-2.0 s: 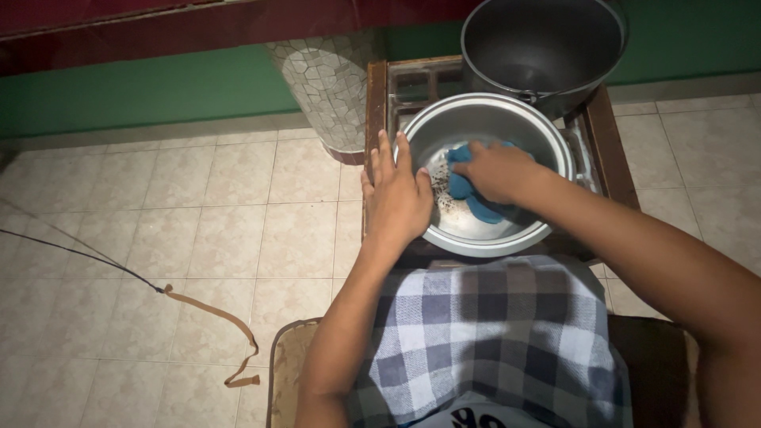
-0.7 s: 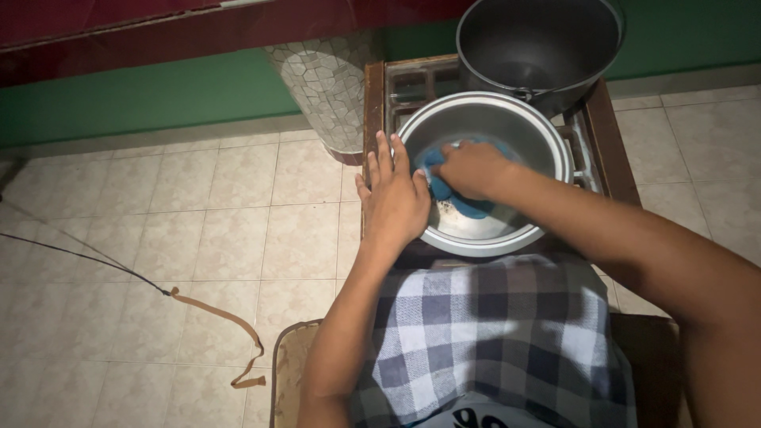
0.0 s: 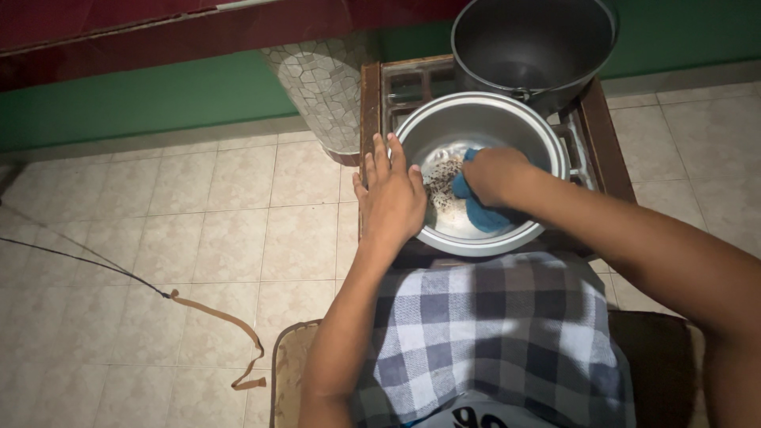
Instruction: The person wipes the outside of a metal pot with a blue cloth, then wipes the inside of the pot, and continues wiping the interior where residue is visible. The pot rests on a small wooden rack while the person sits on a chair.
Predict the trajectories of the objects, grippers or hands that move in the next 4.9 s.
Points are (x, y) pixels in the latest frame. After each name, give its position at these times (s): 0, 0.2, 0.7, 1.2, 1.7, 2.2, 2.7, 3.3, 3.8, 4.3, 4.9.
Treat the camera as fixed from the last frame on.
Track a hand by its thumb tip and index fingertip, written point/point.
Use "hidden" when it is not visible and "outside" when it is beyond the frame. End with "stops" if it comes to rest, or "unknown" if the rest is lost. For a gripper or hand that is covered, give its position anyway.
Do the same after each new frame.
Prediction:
blue cloth: (482, 194) (483, 200) (457, 211) (448, 212) (448, 171) (438, 190) (450, 205) (461, 204) (468, 211) (482, 179) (484, 221)
left hand: (415, 168)/(388, 136) (416, 167)/(389, 137) (421, 158)/(389, 136) (421, 158)/(389, 137) (425, 161)/(387, 136) (425, 162)/(387, 137) (423, 163)/(386, 139) (430, 179)/(398, 144) (454, 241)/(474, 175) (476, 180)/(462, 143) (474, 237)/(492, 224)
right hand: (482, 188)/(479, 184) (483, 195)/(481, 192) (466, 223)/(457, 212) (426, 199)/(430, 196) (437, 150)/(458, 141) (433, 177)/(437, 170) (448, 221)/(434, 190) (496, 153)/(502, 130) (500, 158)/(493, 151) (515, 154)/(498, 134) (514, 170)/(502, 136)

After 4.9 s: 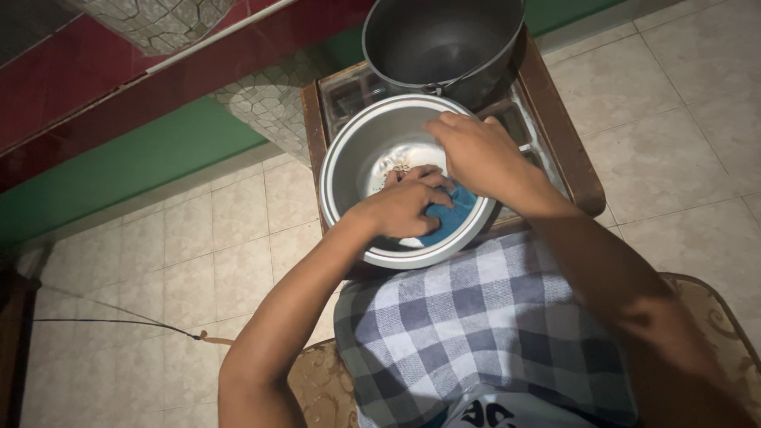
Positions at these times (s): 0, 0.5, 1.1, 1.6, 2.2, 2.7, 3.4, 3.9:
blue cloth: (440, 210) (418, 177) (428, 192) (432, 209) (419, 205) (413, 189) (426, 210) (428, 219)
left hand: (431, 230)/(449, 211) (422, 188)/(399, 170) (427, 214)/(436, 170) (424, 237)/(449, 211) (427, 212)/(403, 197) (424, 198)/(405, 162) (422, 225)/(443, 201) (429, 226)/(420, 213)
right hand: (449, 154)/(428, 123) (451, 152)/(426, 127) (446, 152)/(429, 135) (442, 158)/(430, 146) stops

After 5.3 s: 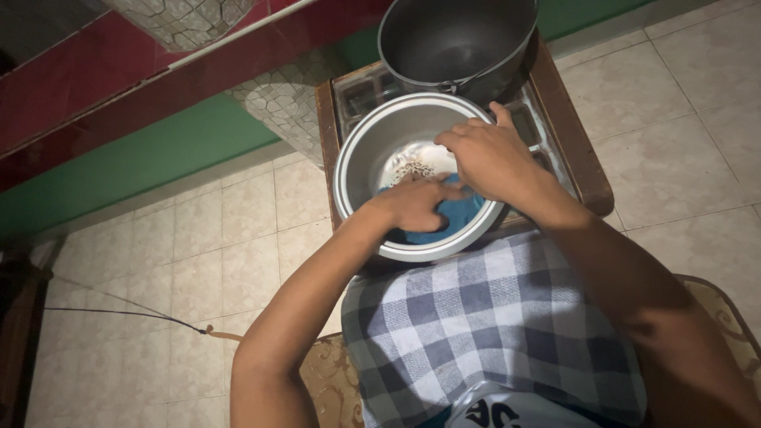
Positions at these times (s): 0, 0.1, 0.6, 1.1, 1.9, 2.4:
blue cloth: (438, 210) (437, 212) (437, 206) (429, 194) (422, 188) (433, 210)
left hand: (434, 227)/(471, 195) (432, 227)/(470, 203) (439, 238)/(472, 187) (446, 209)/(434, 152) (442, 197)/(416, 146) (434, 224)/(473, 190)

